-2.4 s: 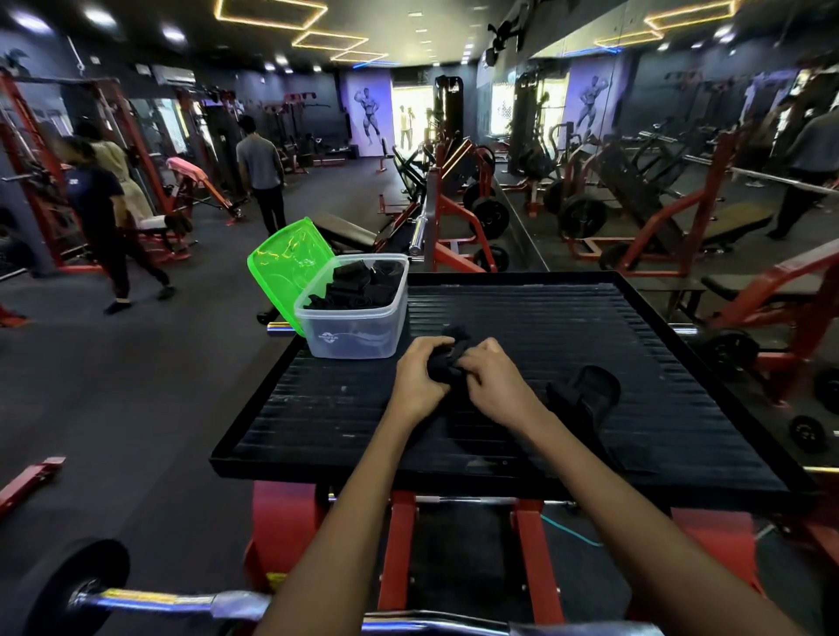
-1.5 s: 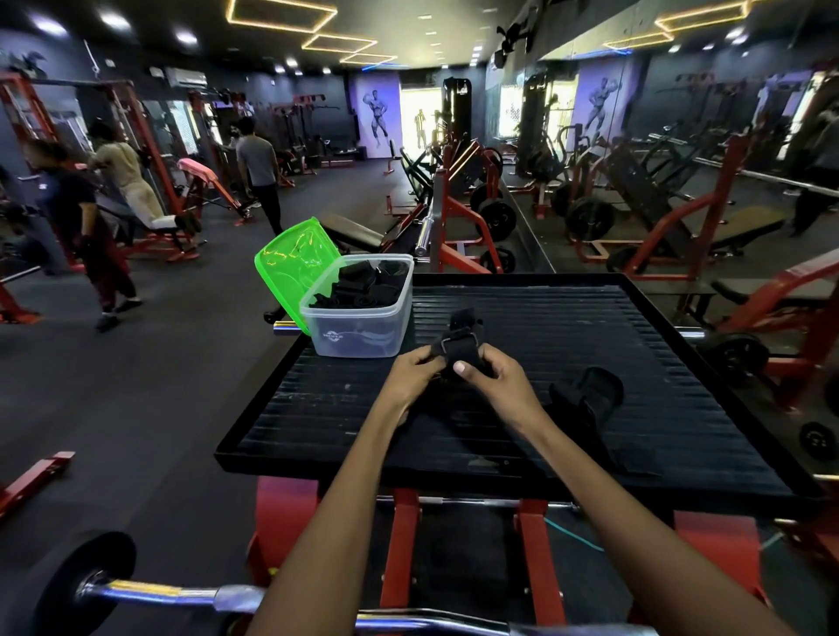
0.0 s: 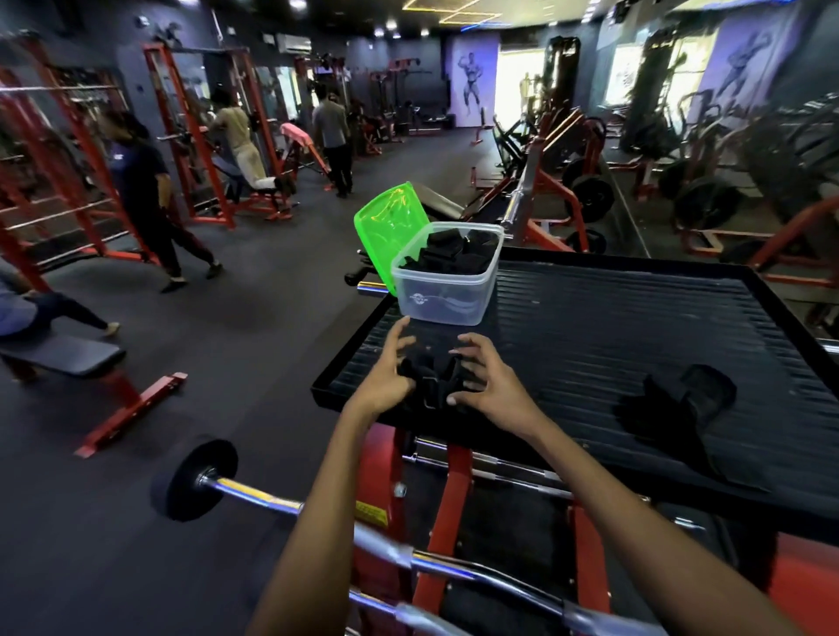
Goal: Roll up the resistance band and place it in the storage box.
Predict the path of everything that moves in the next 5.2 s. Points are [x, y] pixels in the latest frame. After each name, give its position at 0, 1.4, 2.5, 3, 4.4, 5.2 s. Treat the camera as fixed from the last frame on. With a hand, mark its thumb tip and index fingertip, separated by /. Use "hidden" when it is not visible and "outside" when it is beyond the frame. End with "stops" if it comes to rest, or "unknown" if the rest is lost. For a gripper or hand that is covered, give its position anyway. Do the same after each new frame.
black resistance band with red label: [688, 404] [672, 403] [509, 316] [565, 354] [563, 388] [549, 378]
left hand: [410, 386]/[413, 329] [609, 416]/[614, 395] [482, 315]/[475, 290] [533, 334]/[543, 317] [559, 350]/[574, 344] [530, 384]/[546, 338]
right hand: [448, 402]/[455, 350] [651, 400]/[690, 368] [635, 372]/[640, 376] [640, 353]/[630, 349] [555, 364]/[567, 359] [551, 351]/[554, 345]

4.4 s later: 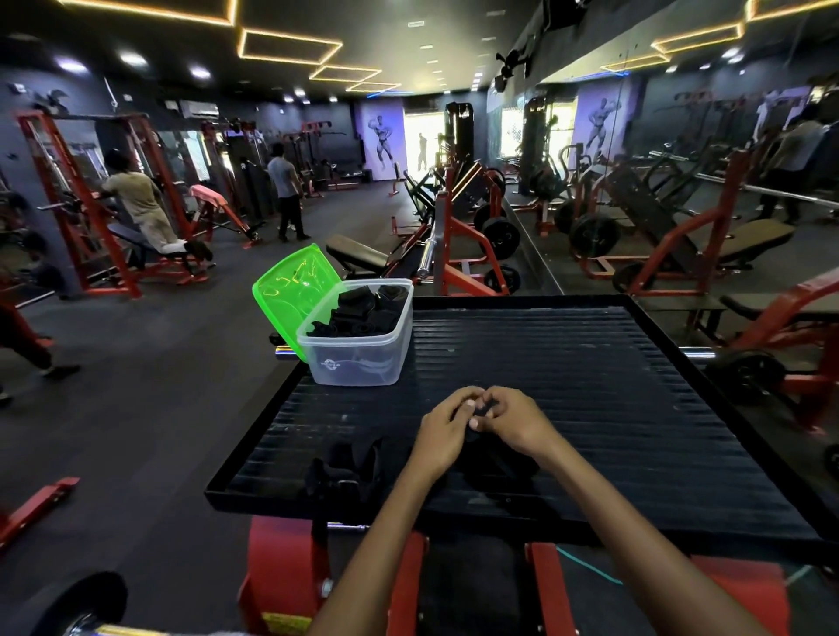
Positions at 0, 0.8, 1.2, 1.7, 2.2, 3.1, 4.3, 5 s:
black resistance band with red label: [482, 439] [467, 433] [476, 441] [466, 437] [468, 421] [473, 405] stops
left hand: [470, 403]/[485, 394] [449, 442]/[458, 392] [453, 431]/[464, 422] [441, 434]/[453, 435] [450, 443]/[456, 425] [465, 429]/[459, 417] [445, 389]/[443, 413] [449, 405]/[463, 405]
right hand: [469, 418]/[480, 411] [462, 407]/[464, 399] [476, 388]/[476, 393] [472, 380]/[472, 395] [511, 352]/[497, 353] [510, 352]/[499, 365] [503, 388]/[492, 393] [482, 425]/[479, 421]

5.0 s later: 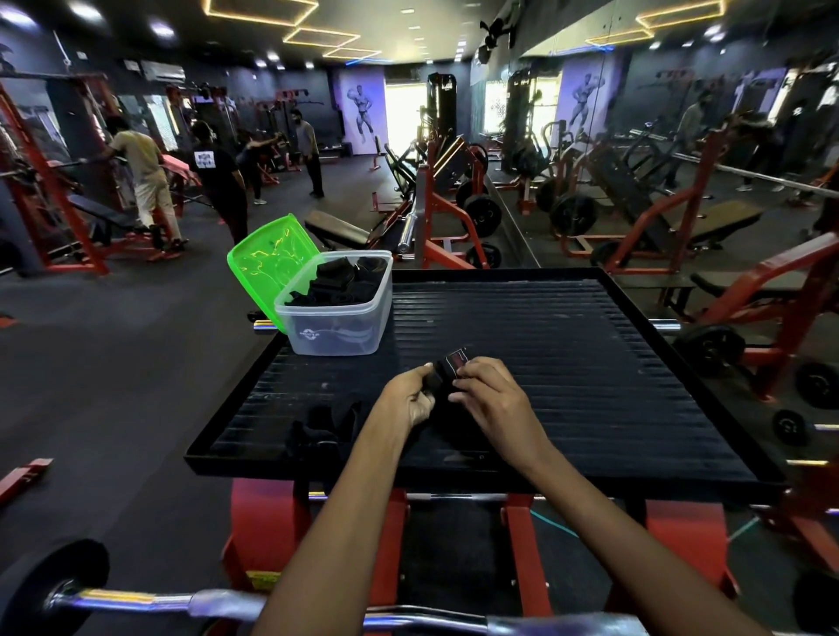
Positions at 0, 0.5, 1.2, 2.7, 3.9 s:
black resistance band with buckle: [324, 434] [324, 434] [334, 427] [327, 255] [330, 270]
black resistance band with red label: [447, 372] [446, 371] [397, 411] [350, 255] [359, 266]
left hand: [427, 371]/[440, 371] [426, 368]/[443, 370] [371, 441]/[287, 409] [340, 265]/[318, 249] [316, 261]/[310, 259]
right hand: [457, 386]/[455, 383] [450, 367]/[467, 350] [386, 438]/[396, 391] [337, 261]/[355, 246] [361, 258]/[375, 262]

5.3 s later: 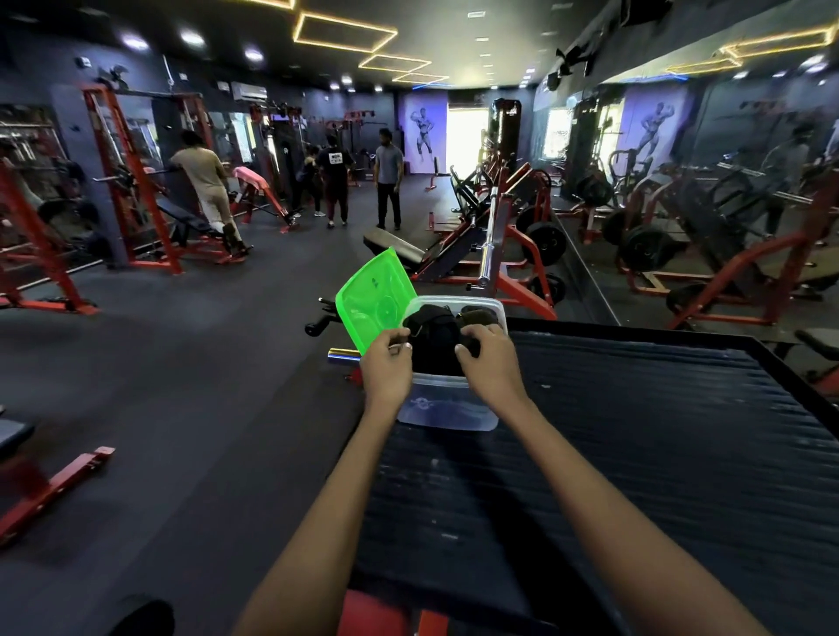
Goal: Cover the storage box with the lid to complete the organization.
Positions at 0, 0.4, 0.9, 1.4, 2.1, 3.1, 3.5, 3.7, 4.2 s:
green plastic lid: [375, 296] [375, 296] [378, 298] [422, 292] [459, 317] [455, 335] stops
clear plastic storage box: [448, 371] [448, 371] [448, 371] [448, 371] [448, 371] [448, 371] [450, 388] [449, 389] [447, 394]
left hand: [399, 347]/[400, 333] [383, 358]/[353, 358] [358, 341]/[350, 332] [408, 302]/[408, 282] [406, 326]/[397, 326] [431, 325]/[408, 318] [444, 316]/[422, 304] [451, 314]/[423, 297] [458, 318]/[417, 295]
right hand: [465, 346]/[469, 328] [467, 363]/[477, 338] [437, 351]/[437, 334] [433, 269]/[434, 269] [512, 324]/[515, 321] [491, 340]/[502, 336] [477, 310]/[490, 301] [476, 303]/[484, 310] [469, 307]/[491, 297]

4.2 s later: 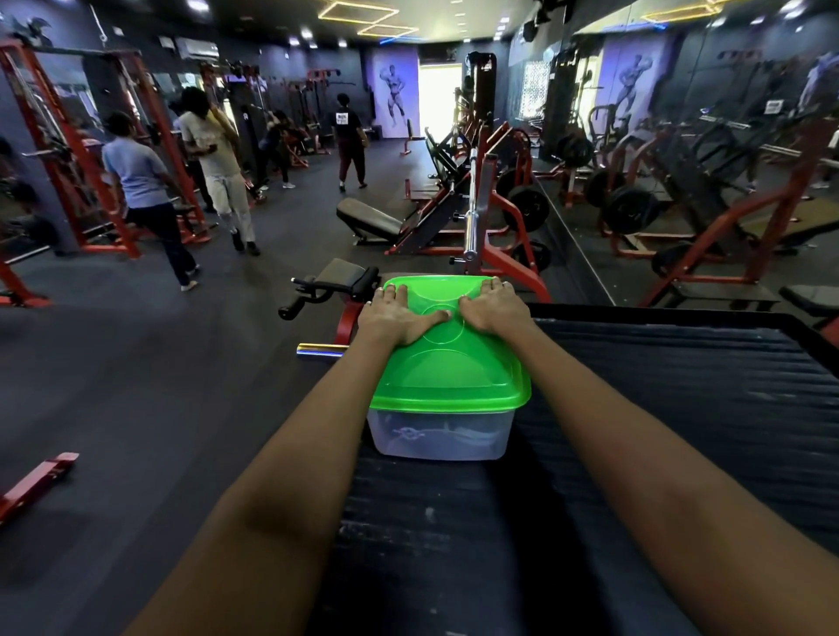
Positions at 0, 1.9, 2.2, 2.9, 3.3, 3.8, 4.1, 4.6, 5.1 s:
green plastic lid: [446, 338] [451, 404] [451, 402] [453, 408] [450, 414] [451, 413] [454, 412] [453, 405] [450, 404]
clear plastic storage box: [442, 420] [457, 534] [458, 532] [464, 561] stops
right hand: [461, 297]/[487, 281] [494, 312]/[488, 321] [506, 307]/[507, 319] [515, 386]/[540, 380] [528, 394]/[542, 386] [528, 391]/[543, 380] [522, 379]/[550, 363] [481, 346]/[493, 326] [494, 307]/[503, 316]

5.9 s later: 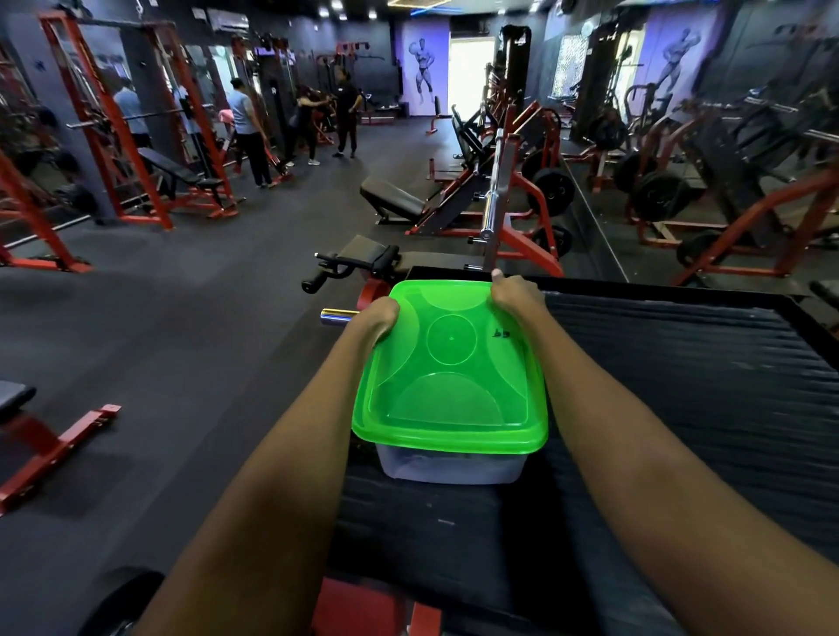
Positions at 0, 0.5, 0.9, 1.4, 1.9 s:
left hand: [391, 306]/[400, 326] [401, 297]/[393, 319] [391, 292]/[380, 310] [387, 297]/[379, 304] [438, 326]/[417, 313]
right hand: [500, 273]/[511, 288] [490, 289]/[491, 302] [506, 292]/[501, 300] [484, 281]/[504, 272] [462, 324]/[494, 300]

